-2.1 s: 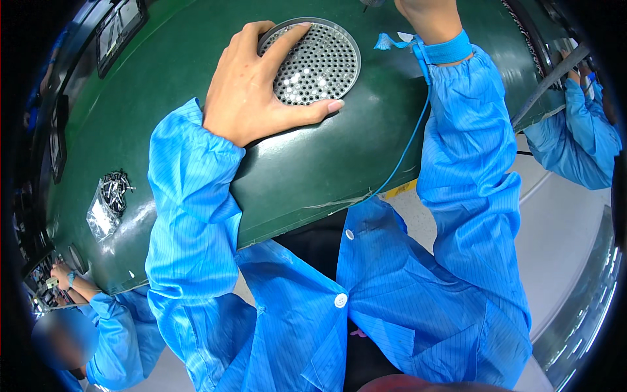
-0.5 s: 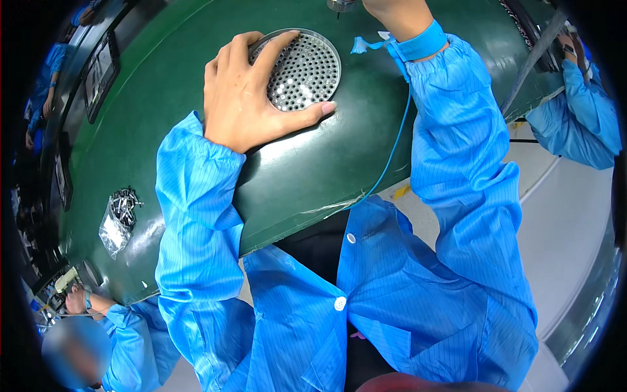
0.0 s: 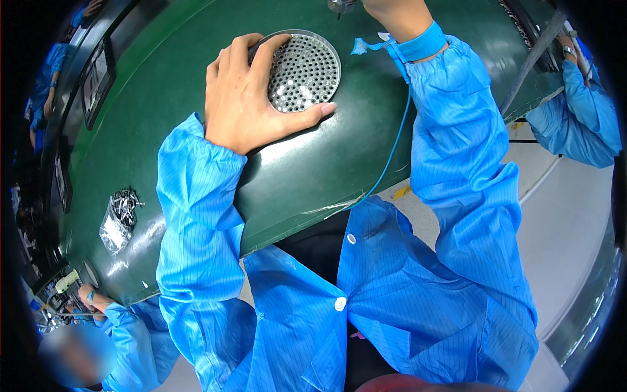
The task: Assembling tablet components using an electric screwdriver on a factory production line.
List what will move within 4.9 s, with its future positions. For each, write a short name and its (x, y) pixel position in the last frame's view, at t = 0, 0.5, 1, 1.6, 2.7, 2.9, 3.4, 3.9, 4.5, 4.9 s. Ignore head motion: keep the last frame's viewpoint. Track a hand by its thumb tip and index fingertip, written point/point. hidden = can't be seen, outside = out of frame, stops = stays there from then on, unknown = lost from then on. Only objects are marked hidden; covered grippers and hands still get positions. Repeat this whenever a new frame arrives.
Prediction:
left hand: (316, 106)/(289, 37) (315, 108)/(294, 40) (315, 107)/(293, 37) (317, 105)/(285, 33) (311, 112)/(278, 41) (309, 112)/(281, 42) (308, 111)/(282, 47) (278, 130)/(262, 73) (269, 126)/(251, 73) (265, 120)/(243, 72)

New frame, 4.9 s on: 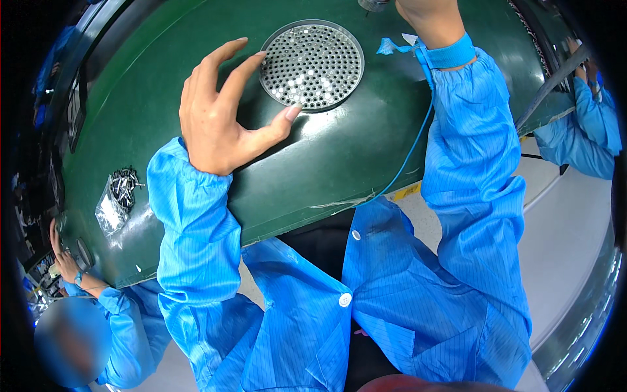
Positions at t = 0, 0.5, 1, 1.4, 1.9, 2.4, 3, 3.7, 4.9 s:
left hand: (281, 107)/(263, 55) (302, 111)/(271, 60) (298, 108)/(270, 55) (323, 108)/(269, 59) (324, 112)/(276, 51) (345, 125)/(354, 76) (343, 123)/(346, 63) (323, 113)/(240, 28) (306, 91)/(284, 40)

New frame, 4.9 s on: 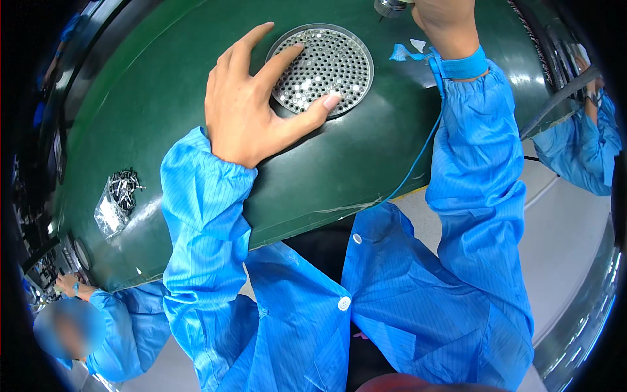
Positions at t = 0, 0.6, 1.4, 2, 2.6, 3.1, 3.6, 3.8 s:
white electric screwdriver: (392, 7) (390, 7) (395, 12) (398, 17) (395, 16) (393, 15) (396, 15) (403, 16)
left hand: (319, 98)/(300, 46) (303, 101)/(284, 53) (311, 110)/(293, 59) (329, 90)/(316, 37) (306, 105)/(297, 56) (300, 110)/(291, 57) (327, 89)/(311, 28) (331, 89)/(320, 29)

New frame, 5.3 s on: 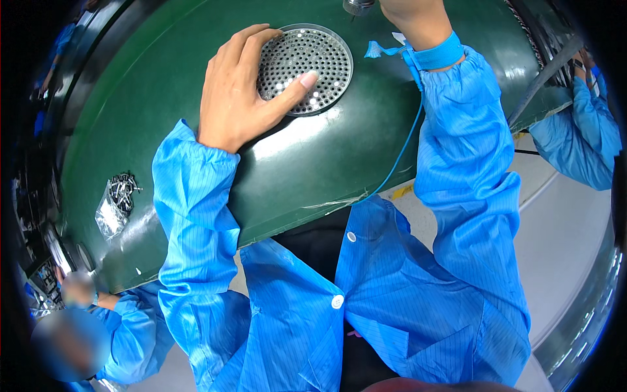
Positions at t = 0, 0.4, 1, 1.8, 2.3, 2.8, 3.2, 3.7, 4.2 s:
left hand: (301, 77)/(280, 31) (300, 82)/(280, 41) (281, 91)/(266, 50) (288, 102)/(276, 55) (288, 98)/(275, 48) (290, 98)/(282, 55) (278, 103)/(268, 65) (281, 105)/(274, 59) (293, 93)/(275, 40)

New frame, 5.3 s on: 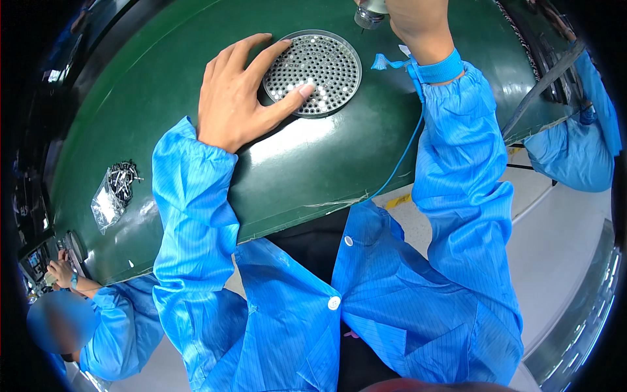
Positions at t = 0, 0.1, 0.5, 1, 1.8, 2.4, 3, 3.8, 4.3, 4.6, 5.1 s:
white electric screwdriver: (372, 11) (372, 11) (374, 14) (376, 16) (374, 6) outside (309, 13) (316, 13) (312, 12) outside outside
left hand: (297, 88)/(285, 43) (297, 90)/(284, 45) (293, 93)/(276, 47) (293, 98)/(280, 51) (306, 118)/(286, 42) unknown

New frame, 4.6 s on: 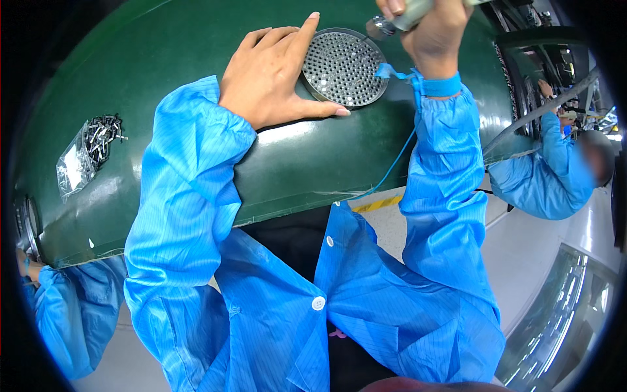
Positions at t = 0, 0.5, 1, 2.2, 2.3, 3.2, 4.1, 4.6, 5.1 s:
round perforated screw tray: (345, 68) (342, 63) (357, 63) (365, 62) stops
white electric screwdriver: (411, 12) (486, 0) (483, 7) (451, 34) (452, 33) outside (432, 2) (406, 10) (405, 13)
left hand: (331, 107)/(317, 13) (335, 112)/(324, 23) (355, 109)/(347, 34) (340, 108)/(349, 10) (341, 109)/(348, 9) (347, 103)/(340, 5) (376, 70)/(372, 25) (377, 65)/(369, 29) (378, 66)/(367, 28)
right hand: outside outside outside outside outside outside (500, 14)/outside (475, 1)/outside outside

